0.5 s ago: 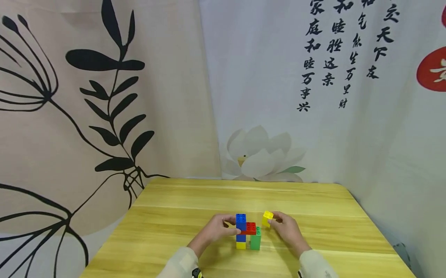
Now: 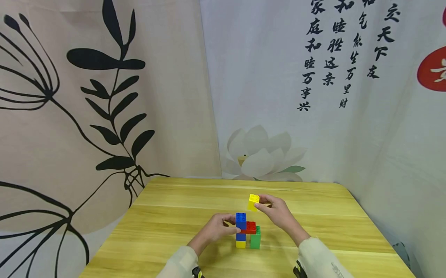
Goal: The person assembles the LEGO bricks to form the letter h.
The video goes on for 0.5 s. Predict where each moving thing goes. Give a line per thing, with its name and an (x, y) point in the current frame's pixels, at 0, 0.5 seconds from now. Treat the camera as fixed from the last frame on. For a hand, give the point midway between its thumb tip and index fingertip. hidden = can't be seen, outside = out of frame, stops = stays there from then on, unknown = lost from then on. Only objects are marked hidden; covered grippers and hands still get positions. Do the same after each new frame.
yellow square LEGO brick: (254, 202) (242, 210)
right hand: (251, 201) (238, 207)

